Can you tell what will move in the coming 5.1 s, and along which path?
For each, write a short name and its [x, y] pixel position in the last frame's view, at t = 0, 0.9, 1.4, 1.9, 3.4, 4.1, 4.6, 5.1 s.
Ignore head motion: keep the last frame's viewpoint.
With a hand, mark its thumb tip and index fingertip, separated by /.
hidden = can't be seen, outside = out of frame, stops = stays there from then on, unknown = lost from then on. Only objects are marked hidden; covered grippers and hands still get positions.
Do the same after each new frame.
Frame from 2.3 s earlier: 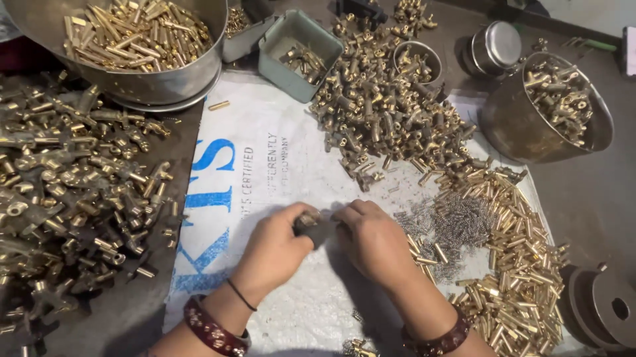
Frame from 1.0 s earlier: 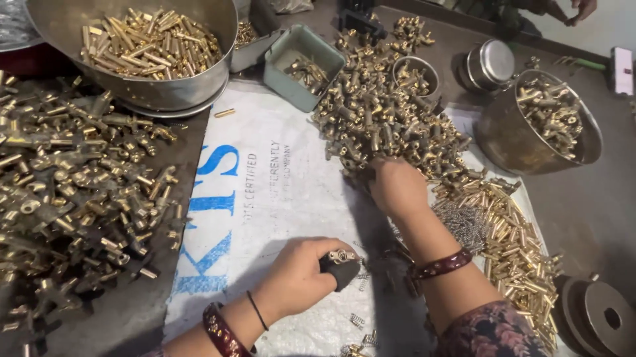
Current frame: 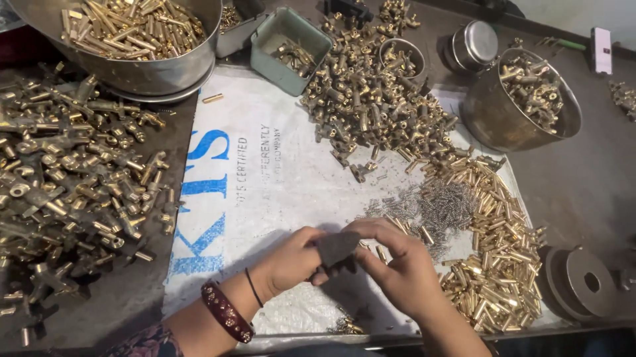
brass valve fittings with flange: [338, 266] [320, 249] [324, 255] hidden [330, 239] [326, 231] [325, 232] [351, 304]
left hand: [342, 249]/[344, 265] [322, 222]/[331, 245] [325, 233]/[333, 252] [336, 231]/[344, 252] [341, 250]/[333, 243] [333, 245]/[339, 235] [330, 248]/[338, 239] [340, 321]/[351, 312]
right hand: [351, 253]/[348, 236] [352, 246]/[353, 234] [342, 250]/[344, 239] [369, 193]/[364, 179] [397, 178]/[391, 169] [367, 197]/[361, 189] [373, 181]/[372, 171] [278, 229]/[270, 196]

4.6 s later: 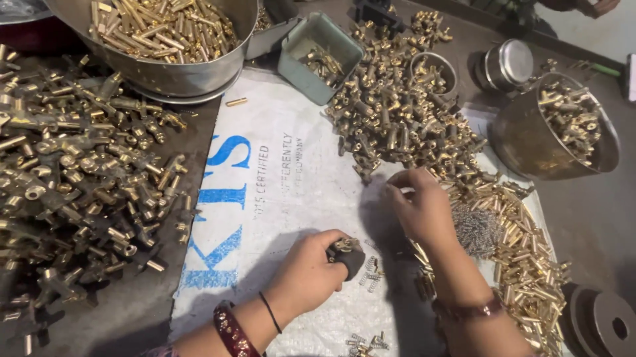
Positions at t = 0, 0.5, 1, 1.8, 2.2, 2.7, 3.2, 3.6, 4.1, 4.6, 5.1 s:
brass valve fittings with flange: [345, 245] [366, 321] [366, 298] [351, 300] [339, 269] [339, 271] [338, 268] [336, 265] [336, 261] [337, 265] [337, 276]
small brass pin: hidden [272, 227] [363, 238] hidden hidden hidden hidden hidden hidden hidden hidden
left hand: [350, 262]/[357, 253] [356, 339]/[366, 330] [355, 314]/[356, 308] [365, 281]/[365, 294] [351, 226]/[356, 272] [348, 240]/[360, 267] [343, 240]/[357, 264] [340, 243]/[354, 259] [344, 227]/[353, 261] [341, 227]/[348, 259] [347, 244]/[359, 266]
right hand: [396, 194]/[395, 184] [298, 240]/[293, 205] [364, 251]/[354, 228] [375, 293]/[372, 274] [388, 279]/[386, 267] [397, 266]/[402, 255] [389, 289]/[391, 275] [403, 308]/[398, 287] [378, 326]/[380, 313] [363, 268]/[362, 253] [357, 273]/[365, 264]

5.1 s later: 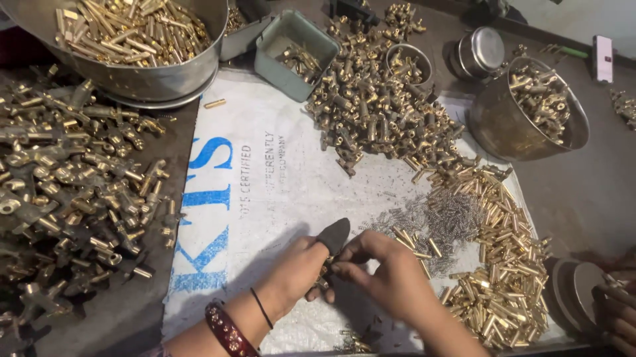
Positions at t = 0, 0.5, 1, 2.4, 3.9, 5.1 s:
brass valve fittings with flange: [324, 274] [318, 267] hidden [328, 249] [335, 267] [315, 266]
left hand: [331, 242]/[345, 263] [331, 236]/[337, 251] [323, 251]/[334, 253] [336, 264]/[341, 243] [355, 283]/[355, 273] [326, 228]/[337, 255]
right hand: [343, 269]/[350, 260] [383, 159]/[399, 156] [381, 162]/[392, 154] [346, 255]/[351, 245] [365, 256]/[358, 253] [379, 297]/[381, 285]

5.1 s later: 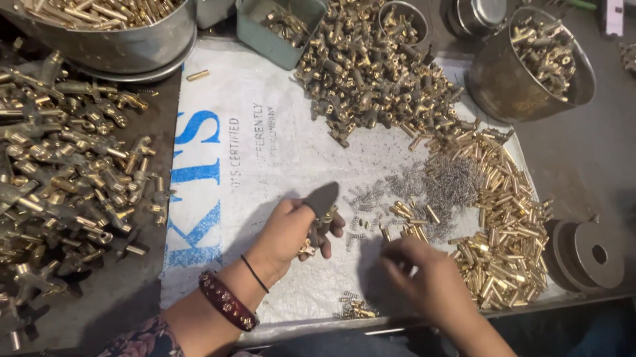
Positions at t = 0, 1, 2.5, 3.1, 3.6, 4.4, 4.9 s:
brass valve fittings with flange: [316, 236] [316, 230] [338, 212] [330, 220] [335, 228] [327, 267] [314, 241]
left hand: [327, 197]/[339, 225] [332, 213]/[342, 209] [350, 226]/[354, 217] [349, 228]/[348, 221] [344, 238]/[348, 227] [353, 237]/[366, 240] [322, 182]/[337, 216]
right hand: [382, 266]/[384, 254] [349, 151]/[362, 136] [417, 133]/[427, 128] [362, 216]/[353, 197] [369, 214]/[363, 188] [370, 229]/[361, 202] [395, 224]/[394, 209]

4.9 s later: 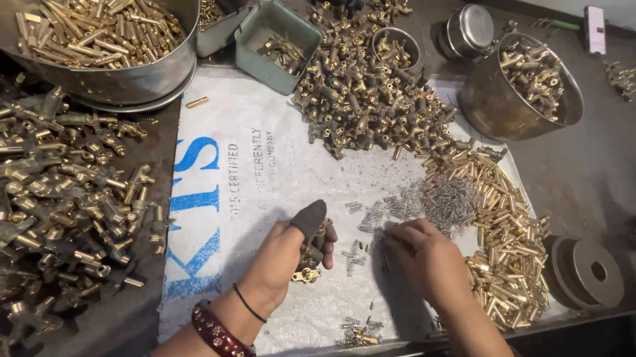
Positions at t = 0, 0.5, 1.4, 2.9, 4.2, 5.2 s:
brass valve fittings with flange: [309, 268] [309, 276] [311, 276] [317, 249] [329, 267] [341, 249]
left hand: [315, 208]/[331, 241] [322, 216]/[339, 246] [330, 227]/[349, 253] [327, 259]/[328, 251] [345, 273]/[348, 259] [334, 266]/[345, 243]
right hand: [390, 246]/[388, 232] [363, 251]/[358, 239] [376, 214]/[375, 207] [351, 214]/[351, 201] [346, 260]/[350, 250] [392, 233]/[389, 223]

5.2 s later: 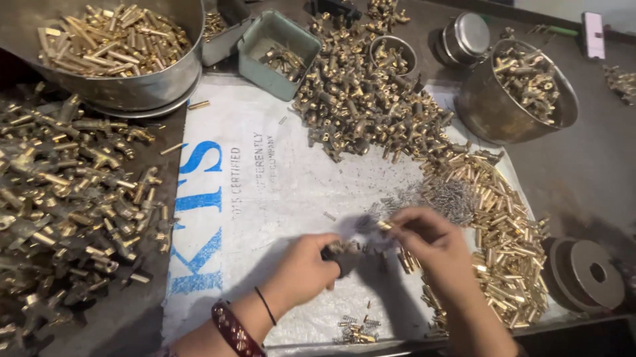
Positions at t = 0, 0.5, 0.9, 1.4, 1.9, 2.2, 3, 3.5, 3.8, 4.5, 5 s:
brass valve fittings with flange: [343, 249] [354, 265] [342, 278] [327, 257] [325, 258] [329, 262] outside outside outside outside hidden
small brass pin: [385, 226] [364, 252] hidden hidden hidden hidden hidden hidden hidden hidden hidden
left hand: [338, 269]/[348, 247] [354, 286]/[352, 283] [353, 258]/[364, 263] [335, 229]/[343, 253] [328, 222]/[336, 256] [340, 240]/[347, 258] [187, 147]/[183, 145] [319, 218]/[327, 200] [325, 245]/[335, 233] [328, 296]/[325, 287] [319, 271]/[330, 257]
right hand: [394, 237]/[391, 227] [378, 252]/[372, 243] [367, 270]/[365, 252] [371, 295]/[368, 281] [344, 258]/[345, 246] [345, 264]/[352, 254] [349, 282]/[346, 271] [377, 195]/[378, 184] [346, 167]/[357, 163] [281, 140]/[277, 119] [376, 256]/[364, 235]

